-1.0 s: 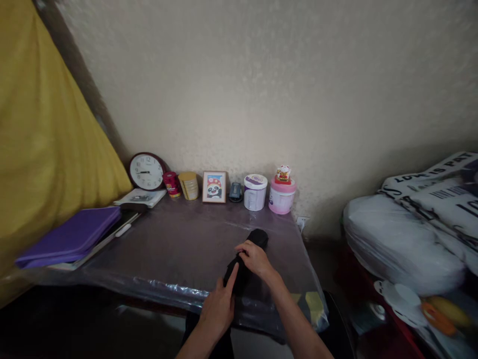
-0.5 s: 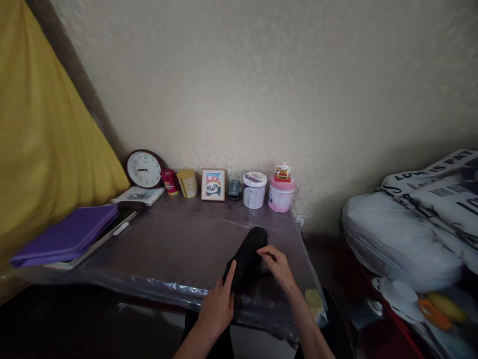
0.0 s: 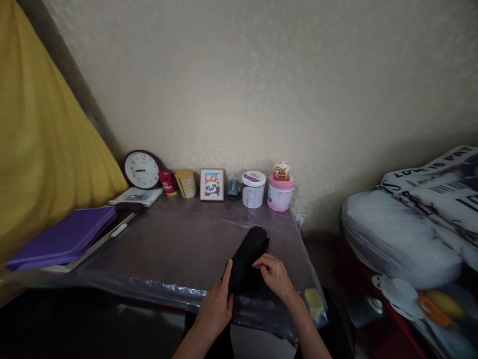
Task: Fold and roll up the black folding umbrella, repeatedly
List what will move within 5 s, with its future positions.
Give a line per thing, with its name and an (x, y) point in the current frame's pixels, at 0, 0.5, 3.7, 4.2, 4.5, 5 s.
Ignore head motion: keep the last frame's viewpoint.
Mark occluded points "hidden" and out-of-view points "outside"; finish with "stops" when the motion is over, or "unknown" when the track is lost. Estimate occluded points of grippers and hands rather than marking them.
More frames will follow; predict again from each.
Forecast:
black folding umbrella: (247, 259) (247, 259) hidden (254, 253) (254, 254) (257, 259)

